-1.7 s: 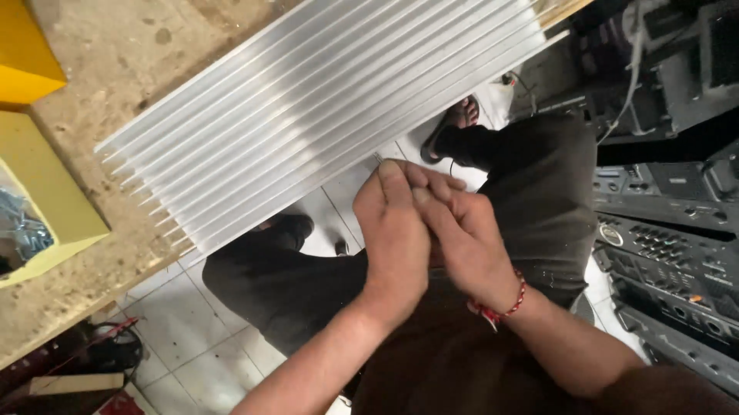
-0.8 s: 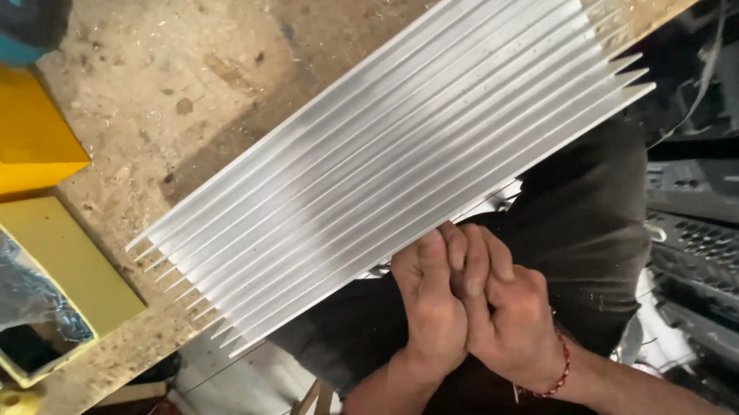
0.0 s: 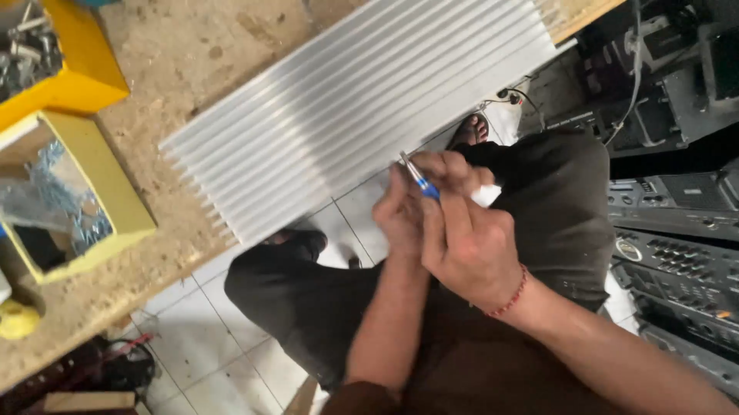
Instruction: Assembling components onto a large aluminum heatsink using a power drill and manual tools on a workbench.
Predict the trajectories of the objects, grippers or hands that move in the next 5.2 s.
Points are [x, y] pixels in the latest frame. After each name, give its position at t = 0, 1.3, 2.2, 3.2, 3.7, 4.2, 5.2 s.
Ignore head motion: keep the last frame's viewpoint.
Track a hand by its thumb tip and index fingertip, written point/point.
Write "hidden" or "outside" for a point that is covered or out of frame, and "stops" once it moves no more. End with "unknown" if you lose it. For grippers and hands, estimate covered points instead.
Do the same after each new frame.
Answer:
blue precision screwdriver: [425, 187] [423, 185] hidden hidden [424, 191] [410, 177] [416, 185]
left hand: [393, 163]/[437, 187] [390, 161]/[432, 174] [405, 157]/[436, 188] [407, 155]/[422, 182] [403, 146]/[439, 173] [393, 152]/[409, 184] [385, 167]/[423, 153]
right hand: [430, 198]/[440, 202] [429, 199]/[439, 207] [422, 196]/[426, 230] [429, 204]/[417, 218] [440, 195]/[437, 220] [433, 199]/[435, 190] [414, 198]/[433, 196]

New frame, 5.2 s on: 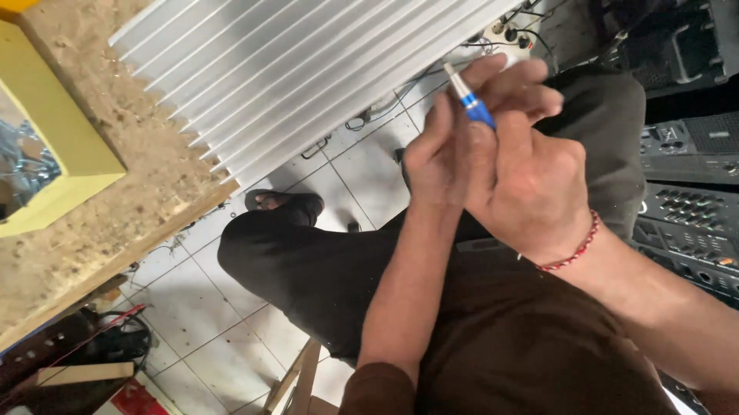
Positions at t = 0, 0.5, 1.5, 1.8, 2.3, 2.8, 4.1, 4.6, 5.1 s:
finned aluminum heatsink: [312, 40] [312, 40] [312, 40] [312, 40] [312, 40] [312, 40] [312, 40] [312, 40] outside
blue precision screwdriver: [477, 112] [475, 110] [471, 105] [492, 136] [476, 115] [482, 141] hidden [555, 156] [490, 220]
left hand: [441, 88]/[503, 60] [458, 62]/[481, 96] [455, 74]/[473, 110] [480, 68]/[516, 104] [458, 65]/[482, 87] [451, 81]/[476, 90] [461, 96]/[468, 111] [525, 199]/[534, 160] [392, 118]/outside
right hand: [476, 129]/[497, 126] [492, 131]/[481, 179] [492, 130]/[499, 103] [490, 112]/[508, 136] [474, 129]/[489, 154] [486, 112]/[498, 159] [481, 140]/[469, 192] [558, 156]/[538, 185] [490, 230]/[478, 208]

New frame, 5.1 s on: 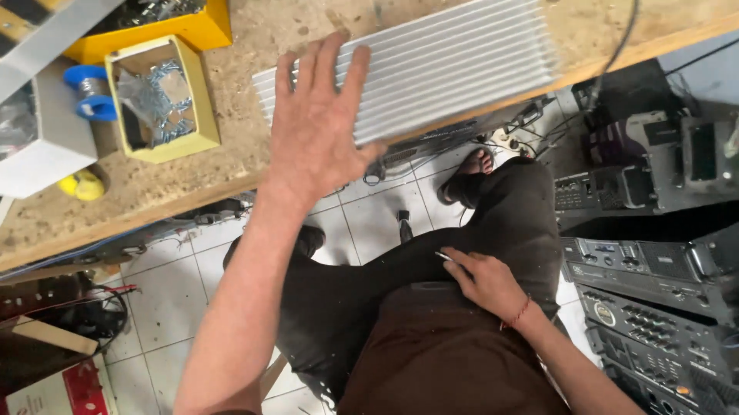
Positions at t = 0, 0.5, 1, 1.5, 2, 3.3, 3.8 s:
finned aluminum heatsink: [404, 71] [416, 108] [409, 96] [413, 54] [372, 50] [366, 33] [367, 45]
blue precision screwdriver: [450, 259] [453, 230] [457, 194] [653, 70] hidden outside outside
left hand: [387, 151]/[364, 47] [346, 76]/[361, 23] [382, 145]/[369, 39] [367, 111]/[353, 30] [313, 57]/[327, 49] outside outside
right hand: [449, 268]/[445, 251] [400, 190]/[412, 197] [399, 198]/[421, 207] [610, 76]/[602, 77] outside outside outside

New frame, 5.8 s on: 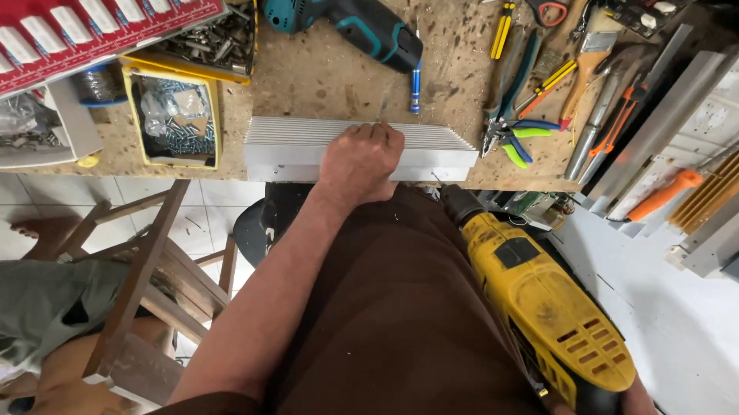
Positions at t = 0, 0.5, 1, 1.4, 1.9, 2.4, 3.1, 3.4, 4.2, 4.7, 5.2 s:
yellow corded power drill: hidden [536, 299] [534, 300] [531, 301] [530, 300] [519, 302] [501, 299] [495, 305] stops
left hand: [382, 163]/[385, 134] [384, 164]/[385, 134] [410, 180]/[390, 129] [414, 183]/[389, 130] [411, 184]/[387, 131] [412, 183]/[389, 130] [417, 181]/[386, 124] [417, 180]/[385, 123] [414, 181]/[383, 124] stops

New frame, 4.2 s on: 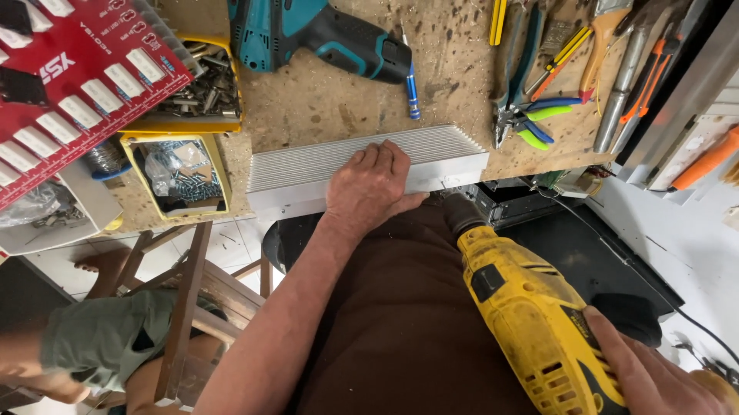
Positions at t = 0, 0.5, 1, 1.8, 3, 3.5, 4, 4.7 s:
right hand: outside/[584, 305] [565, 413]/[590, 301] outside/[583, 304] outside/[575, 305] outside/[579, 301] outside/[579, 306] outside/[579, 303] [554, 413]/[576, 300]

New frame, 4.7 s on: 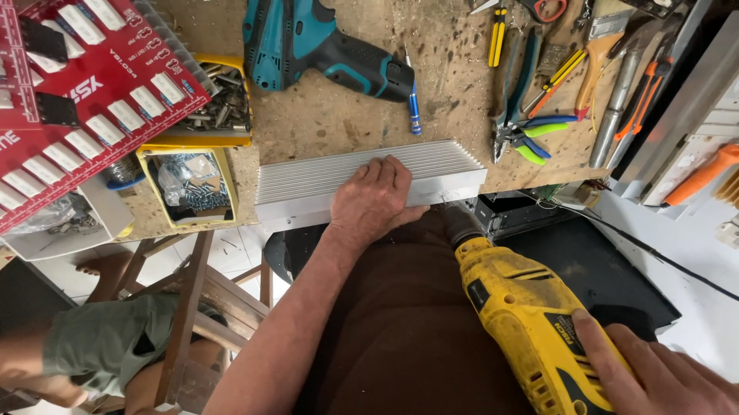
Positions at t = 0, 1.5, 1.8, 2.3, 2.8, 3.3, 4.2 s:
right hand: outside/[571, 312] outside/[569, 311] outside/[572, 310] [559, 401]/[571, 311] [545, 414]/[572, 310] [557, 398]/[569, 312] outside/[596, 315]

